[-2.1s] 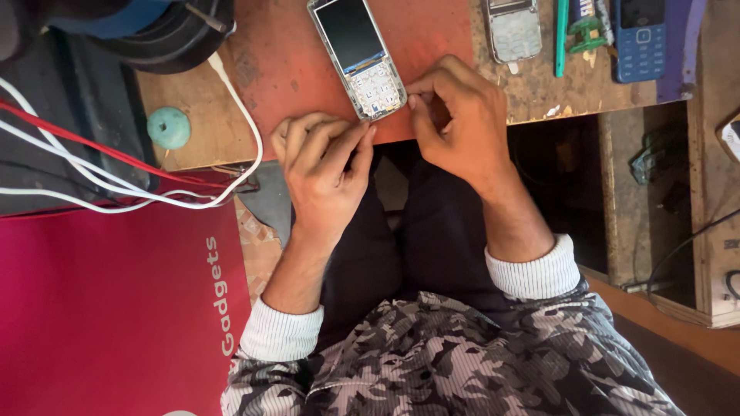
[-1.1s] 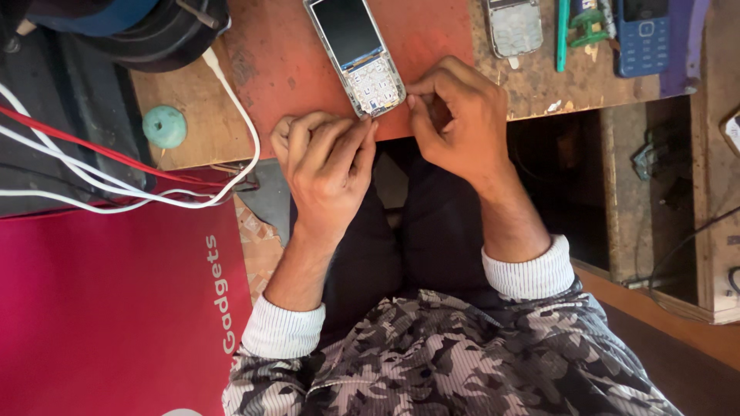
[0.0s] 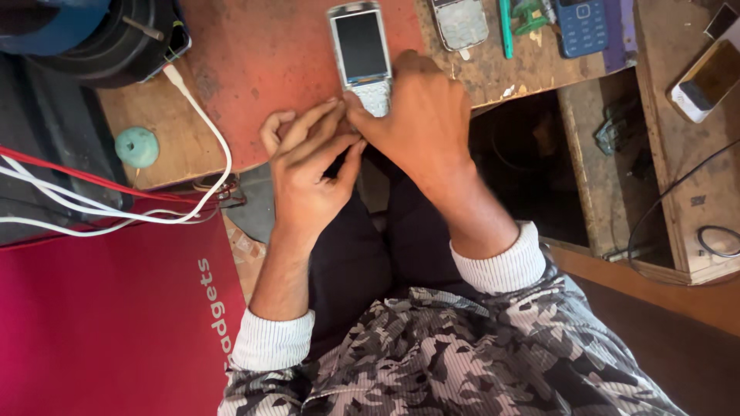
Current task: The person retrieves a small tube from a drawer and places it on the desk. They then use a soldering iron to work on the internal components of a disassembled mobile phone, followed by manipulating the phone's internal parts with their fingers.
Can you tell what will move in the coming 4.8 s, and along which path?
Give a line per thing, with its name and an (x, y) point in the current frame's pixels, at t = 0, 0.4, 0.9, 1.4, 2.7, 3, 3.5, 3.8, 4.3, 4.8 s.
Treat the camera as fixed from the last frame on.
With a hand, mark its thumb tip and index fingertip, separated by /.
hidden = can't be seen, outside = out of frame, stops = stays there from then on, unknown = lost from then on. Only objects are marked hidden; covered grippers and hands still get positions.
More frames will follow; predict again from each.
disassembled silver keypad phone: (362, 60) (378, 55) stops
dark grey soldering iron: hidden hidden hidden hidden hidden hidden (692, 180) (691, 176) (691, 172) (691, 159)
left hand: (360, 144)/(353, 137) (359, 137)/(352, 134) (364, 132)/(359, 126) (362, 131)/(358, 123) (382, 125)/(379, 118) (379, 126)/(379, 120) (376, 123)/(375, 118) stops
right hand: (353, 95)/(399, 81) (414, 57)/(405, 60) (419, 65)/(412, 53) (421, 63)/(412, 52) (726, 120)/(714, 115) outside (689, 126)/(675, 124) (684, 118)/(668, 118) (684, 117)/(669, 117) (699, 117)/(685, 96)

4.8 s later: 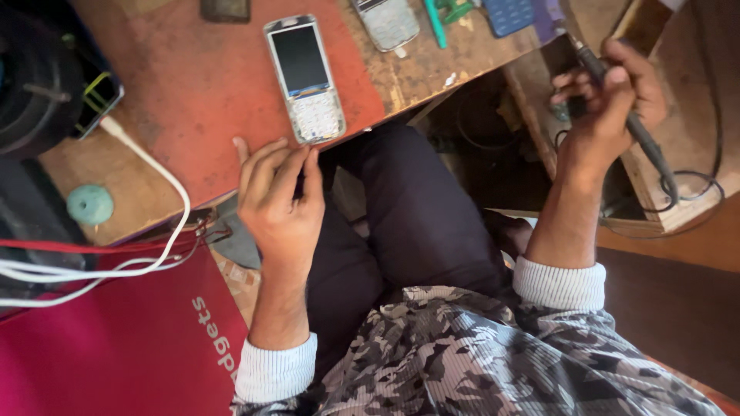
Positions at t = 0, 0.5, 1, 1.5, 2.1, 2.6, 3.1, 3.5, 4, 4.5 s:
dark grey soldering iron: (624, 110) (430, 149) stops
right hand: (619, 68)/(601, 51) (365, 127)/(364, 110) (345, 139)/(344, 131) stops

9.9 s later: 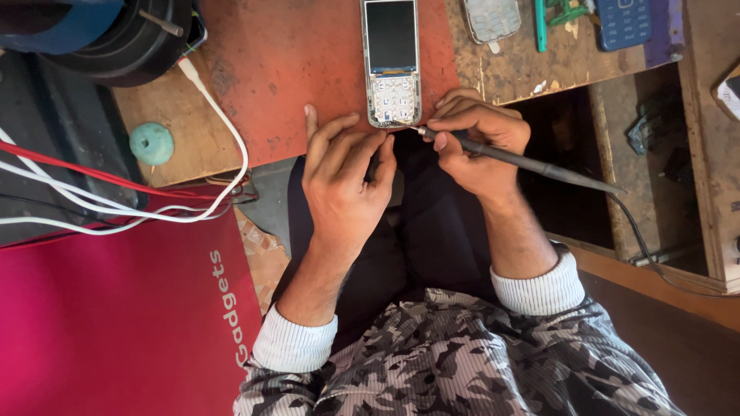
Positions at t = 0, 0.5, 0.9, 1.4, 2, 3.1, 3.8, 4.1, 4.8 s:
dark grey soldering iron: (516, 159) (518, 160) (522, 160) (529, 153) stops

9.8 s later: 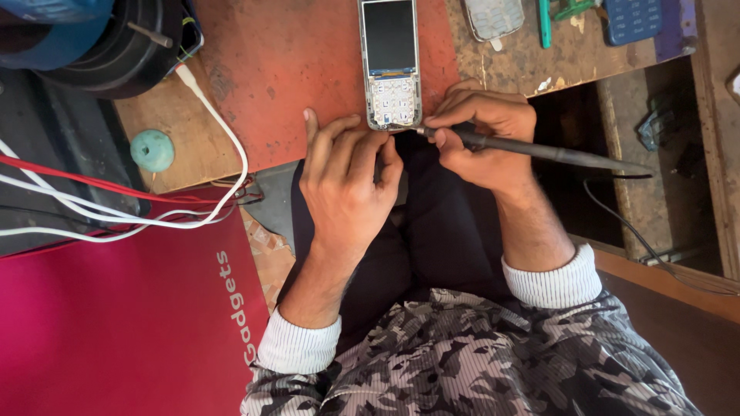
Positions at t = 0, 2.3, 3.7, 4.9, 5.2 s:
disassembled silver keypad phone: (390, 62) (379, 110) (426, 335) stops
left hand: (385, 141)/(380, 135) (381, 136)/(371, 110) (389, 315)/(409, 264) (443, 320)/(446, 292) (443, 321)/(448, 292)
right hand: (434, 130)/(435, 123) outside (460, 304)/(451, 282) (457, 308)/(470, 299) (454, 310)/(470, 304)

